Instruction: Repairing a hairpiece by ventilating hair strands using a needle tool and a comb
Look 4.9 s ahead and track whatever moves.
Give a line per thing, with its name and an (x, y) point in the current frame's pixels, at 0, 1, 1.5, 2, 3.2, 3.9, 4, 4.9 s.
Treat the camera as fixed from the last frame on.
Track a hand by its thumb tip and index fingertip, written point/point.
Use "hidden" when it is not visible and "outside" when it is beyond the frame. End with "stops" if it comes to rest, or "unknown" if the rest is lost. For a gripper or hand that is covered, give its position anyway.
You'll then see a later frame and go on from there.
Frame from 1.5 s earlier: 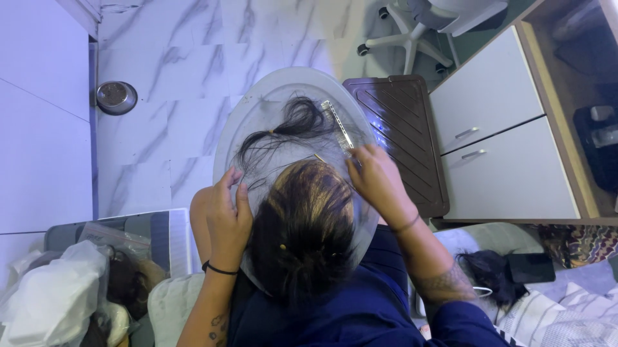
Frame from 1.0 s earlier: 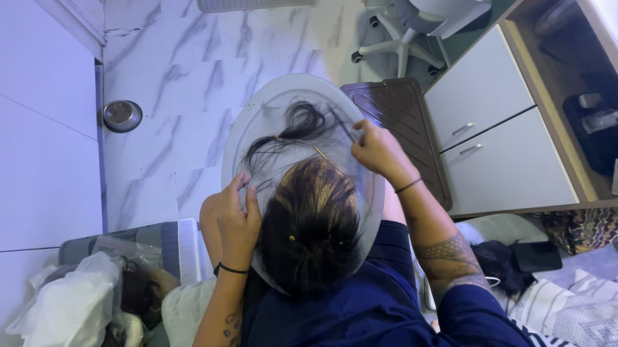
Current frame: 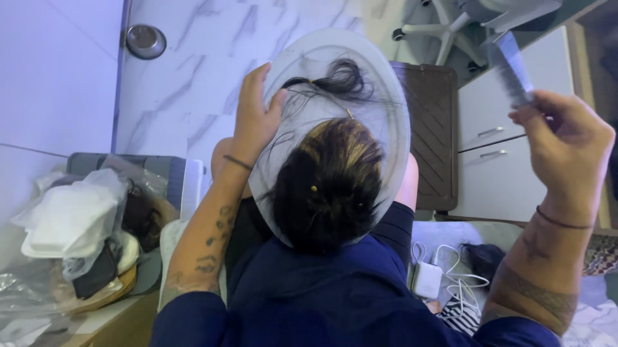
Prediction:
silver metal comb: (515, 72) (349, 190) (368, 200) (376, 282) (377, 198) (361, 211) (357, 209) (334, 82)
left hand: (282, 92)/(268, 65) (197, 189)/(165, 164) (270, 258)/(299, 221) (335, 212)/(318, 172) (340, 218)/(312, 151) (312, 256)/(260, 156) (266, 263)/(215, 170) (356, 217)/(368, 196)
right hand: (522, 108)/(529, 95) (378, 163)/(365, 162) (406, 168)/(392, 177) (417, 256)/(392, 255) (414, 189)/(402, 193) (406, 184)/(383, 197) (396, 180)/(372, 197) (357, 69)/(342, 74)

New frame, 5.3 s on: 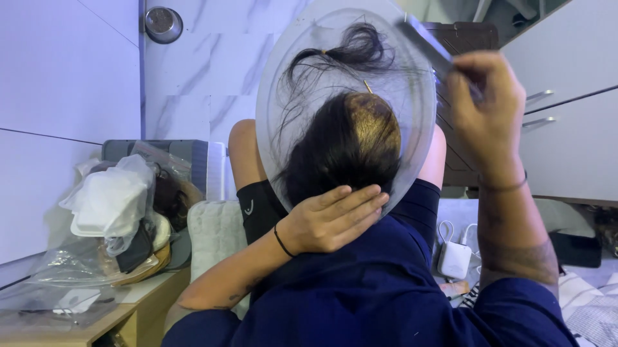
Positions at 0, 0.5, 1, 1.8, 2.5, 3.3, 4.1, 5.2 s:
silver metal comb: (435, 48) (371, 194) (384, 109) (404, 176) (401, 155) (407, 158) (421, 120) (418, 129)
left hand: (369, 219)/(382, 212) (362, 230)/(382, 224) (368, 230)/(381, 227) (327, 165)/(313, 140) (324, 170)/(315, 166) (332, 172)/(322, 165) (336, 148)/(327, 140) (329, 151)/(327, 145)
right hand: (458, 73)/(457, 66) (414, 187)/(403, 199) (426, 118)/(411, 124) (376, 185)/(388, 169) (373, 186)/(386, 179) (370, 188)/(379, 180) (382, 159)/(391, 150) (383, 160)/(390, 153)

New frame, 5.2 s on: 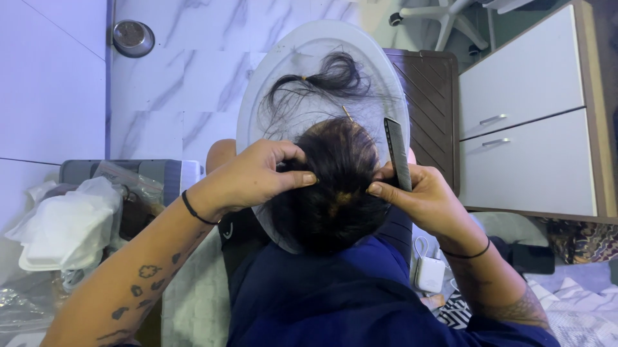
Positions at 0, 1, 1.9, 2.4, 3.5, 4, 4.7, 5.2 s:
silver metal comb: (398, 157) (405, 153) (400, 154) (417, 132) (402, 266) (361, 126) (365, 108) (365, 108)
left hand: (316, 179)/(313, 173) (315, 179)/(304, 179) (316, 176)/(302, 169) (309, 165)/(277, 107) (362, 202)/(332, 128) (357, 213)/(297, 130) (317, 264)/(245, 179) (226, 193)/(231, 187)
right hand: (366, 187)/(372, 179) (370, 193)/(377, 185) (364, 196)/(377, 182) (419, 156)/(406, 142) (430, 240)/(429, 243) (395, 127)/(379, 126) (410, 131)/(404, 124) (420, 149)/(415, 143)

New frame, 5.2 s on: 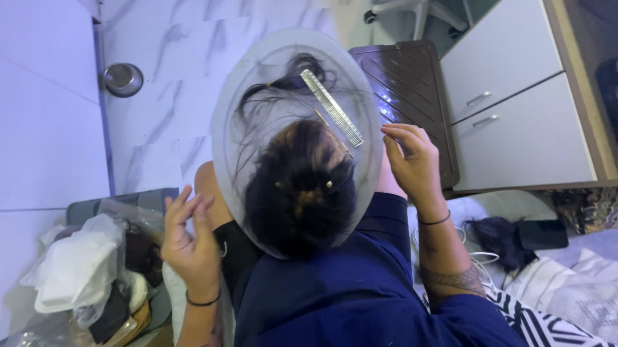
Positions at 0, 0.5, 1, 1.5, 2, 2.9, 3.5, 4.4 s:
long metal hair clip: hidden hidden (356, 147) (391, 157) (357, 188) (345, 206) (325, 217) (328, 216)
left hand: (198, 208)/(203, 202) (181, 218)/(203, 233) (350, 237)/(341, 203) (338, 231)/(359, 214) (335, 242)/(357, 227) (338, 243)/(357, 231) (344, 244)/(354, 236) (335, 252)/(348, 240)
right hand: (388, 137)/(381, 132) (344, 155)/(341, 145) (351, 142)/(354, 139) (412, 144)/(418, 138) (377, 168)/(387, 163) (362, 189)/(376, 185) (341, 200)/(356, 186) (349, 195)/(350, 194)

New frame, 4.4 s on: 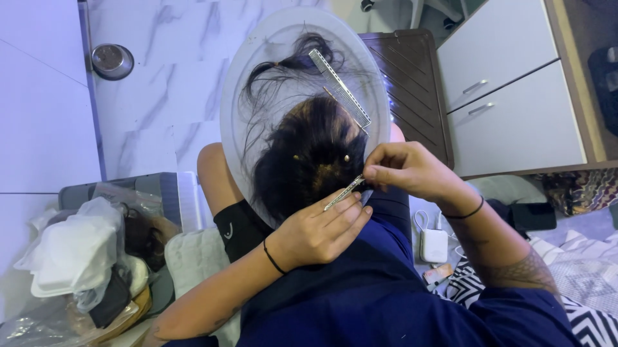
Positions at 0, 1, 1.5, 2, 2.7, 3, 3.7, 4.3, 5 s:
gold-handled ventilating needle: (346, 111) (346, 111) (346, 111) (346, 111) (346, 111) (351, 105) (435, 134) (451, 98) (337, 133)
long metal hair clip: (345, 193) (339, 195) (335, 202) (342, 198) stops
left hand: (361, 222)/(371, 212) (362, 228)/(369, 212) (360, 230)/(367, 217) (355, 269)/(356, 250) (197, 193)/(167, 182) (233, 164)/(218, 151) (257, 135)/(241, 131) (235, 125)/(234, 130) (276, 171)/(272, 167)
right hand: (365, 173)/(364, 173) (355, 176)/(358, 189) (343, 189)/(348, 188) (437, 136)/(439, 133) (359, 130)/(359, 122) (368, 127)/(366, 117) (411, 138)/(414, 135) (438, 99)/(414, 102) (314, 179)/(298, 122)

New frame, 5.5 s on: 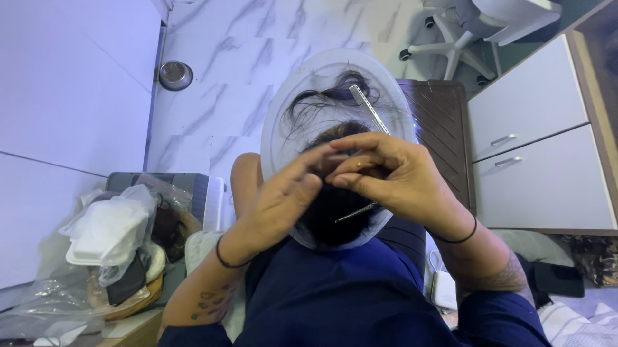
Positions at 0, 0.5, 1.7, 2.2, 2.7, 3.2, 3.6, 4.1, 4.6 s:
gold-handled ventilating needle: (361, 166) (372, 146) (383, 160) (435, 135) (406, 165) (405, 166) (408, 163) (404, 165) (398, 159)
left hand: (315, 181)/(335, 147) (327, 187)/(327, 197) (340, 170)/(340, 166) (326, 178)/(322, 173) (351, 213)/(347, 214) stops
right hand: (338, 182)/(334, 147) (352, 182)/(344, 157) (351, 160)/(356, 125) (435, 129)/(399, 129) (409, 175)/(410, 169) (409, 170)/(408, 171) (410, 165)/(417, 164) (405, 166)/(420, 166) (402, 159)/(411, 158)

